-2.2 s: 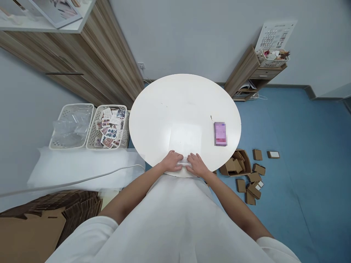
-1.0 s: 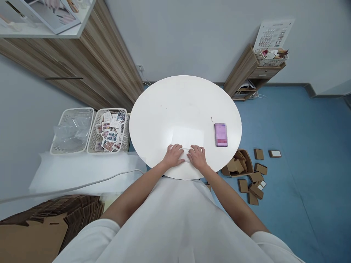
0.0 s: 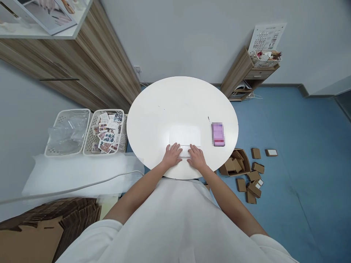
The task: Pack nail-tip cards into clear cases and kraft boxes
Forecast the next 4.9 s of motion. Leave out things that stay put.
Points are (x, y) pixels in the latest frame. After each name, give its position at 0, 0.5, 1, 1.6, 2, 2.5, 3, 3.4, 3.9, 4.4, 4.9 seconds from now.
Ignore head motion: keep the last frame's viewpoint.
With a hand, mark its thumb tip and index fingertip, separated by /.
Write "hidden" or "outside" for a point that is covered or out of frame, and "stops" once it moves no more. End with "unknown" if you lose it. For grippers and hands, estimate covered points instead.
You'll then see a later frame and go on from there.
white foam-wrapped nail-tip case: (185, 145) (185, 145) (181, 146) (179, 145) (180, 145) (180, 145) (184, 142) (184, 142) (183, 142) (185, 146) (183, 153)
left hand: (182, 159)/(183, 150) (186, 166)/(188, 154) (186, 167)/(188, 154) (186, 167)/(188, 159) (183, 167)/(183, 161) (176, 151)/(165, 150) (186, 155)/(187, 152) (188, 164)/(190, 155) (183, 163)/(186, 151) (182, 161)/(186, 151) (181, 168)/(184, 155)
right hand: (189, 159)/(188, 153) (197, 154)/(206, 152) (192, 149)/(193, 148) (188, 151)/(185, 149) (188, 157)/(185, 151) (187, 156)/(185, 151) (188, 156)/(185, 151) (189, 151)/(190, 145) (188, 150)/(187, 147) (190, 160)/(185, 150) (188, 168)/(184, 158)

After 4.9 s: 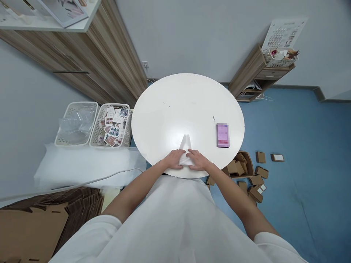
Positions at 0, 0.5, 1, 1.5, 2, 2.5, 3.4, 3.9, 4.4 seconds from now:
white foam-wrapped nail-tip case: (186, 153) (185, 144) (184, 143) (185, 143) (184, 143) (174, 139) (144, 127) stops
left hand: (183, 167)/(186, 155) (183, 148)/(181, 146) (180, 146)/(179, 145) (180, 146)/(181, 144) (181, 152)/(180, 140) (170, 147)/(170, 139) (140, 133)/(139, 129) (139, 133)/(137, 128) (139, 149)/(141, 146)
right hand: (190, 167)/(186, 157) (189, 148)/(187, 147) (188, 144)/(190, 144) (190, 146)/(191, 143) (191, 151)/(190, 139) (181, 148)/(181, 135) (150, 133)/(151, 125) (149, 135)/(152, 124) (166, 153)/(166, 148)

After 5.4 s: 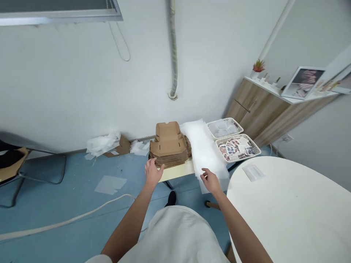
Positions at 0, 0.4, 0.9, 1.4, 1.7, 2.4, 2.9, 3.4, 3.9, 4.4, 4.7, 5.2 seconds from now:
kraft cardboard mailer box: (168, 140) (169, 142) (169, 142) (169, 142) (169, 141) (169, 141) (169, 138) (169, 139) (173, 137) (195, 141) (228, 164) (283, 238)
left hand: (162, 165)/(156, 159) (153, 151)/(151, 146) (152, 151)/(152, 150) (150, 149)/(150, 148) (153, 151)/(153, 147) (173, 153)/(173, 152) (169, 150)/(172, 151) (168, 151)/(169, 150) (156, 148)/(153, 144) (173, 147)/(174, 146) (201, 159)/(202, 156) (249, 207)/(251, 202)
right hand: (202, 176)/(201, 170) (184, 156)/(184, 148) (186, 147)/(184, 141) (186, 145)/(185, 141) (185, 140)/(185, 141) (185, 139)/(186, 136) (181, 139)/(182, 145) (185, 140)/(186, 138) (189, 139)/(192, 138) (212, 161)/(214, 161) (247, 202)/(250, 198) outside

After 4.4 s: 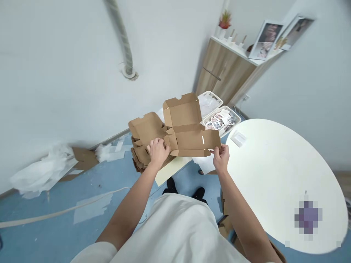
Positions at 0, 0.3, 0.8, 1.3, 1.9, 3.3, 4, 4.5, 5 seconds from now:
kraft cardboard mailer box: (188, 130) (231, 143) (275, 181) (268, 183) (269, 181) (263, 178) stops
left hand: (166, 146)/(165, 144) (202, 148)/(202, 144) (248, 170)/(247, 165) (248, 170)/(246, 168) (247, 178)/(238, 174) (247, 180)/(243, 179) (246, 177)/(243, 177) (242, 171)/(242, 166) (249, 174)/(248, 172)
right hand: (216, 147)/(217, 146) (254, 172)/(255, 167) (291, 217)/(292, 211) (279, 214)/(282, 208) (277, 204)/(284, 200) (264, 192)/(273, 188) (258, 195)/(272, 186) (256, 196)/(271, 186) (254, 195)/(269, 185)

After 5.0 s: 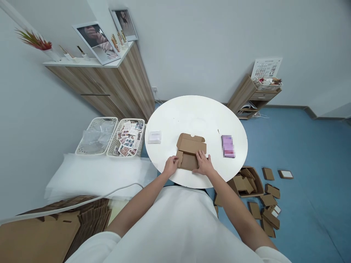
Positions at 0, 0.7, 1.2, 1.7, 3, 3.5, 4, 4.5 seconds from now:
kraft cardboard mailer box: (190, 153) (188, 155) (188, 154) (192, 152) (195, 148) (194, 149) (195, 148) (198, 148)
left hand: (177, 161)/(178, 158) (176, 164)/(175, 161) (174, 165)/(174, 161) (183, 162)/(180, 160) (196, 168)/(191, 149) (197, 170)/(192, 149) (193, 167)/(187, 156) (187, 164)/(186, 163)

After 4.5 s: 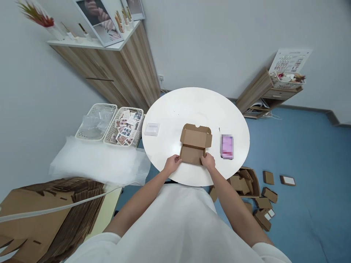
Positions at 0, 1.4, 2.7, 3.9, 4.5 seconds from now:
white foam-wrapped nail-tip case: (152, 129) (152, 129) (154, 130) (197, 153) (196, 151)
left hand: (181, 160)/(181, 159) (180, 163)/(180, 154) (150, 130)/(151, 129) (193, 154)/(191, 149) (190, 156)/(191, 147)
right hand: (202, 158)/(204, 159) (209, 163)/(212, 154) (158, 133)/(159, 131) (202, 157)/(203, 153) (201, 155)/(200, 153)

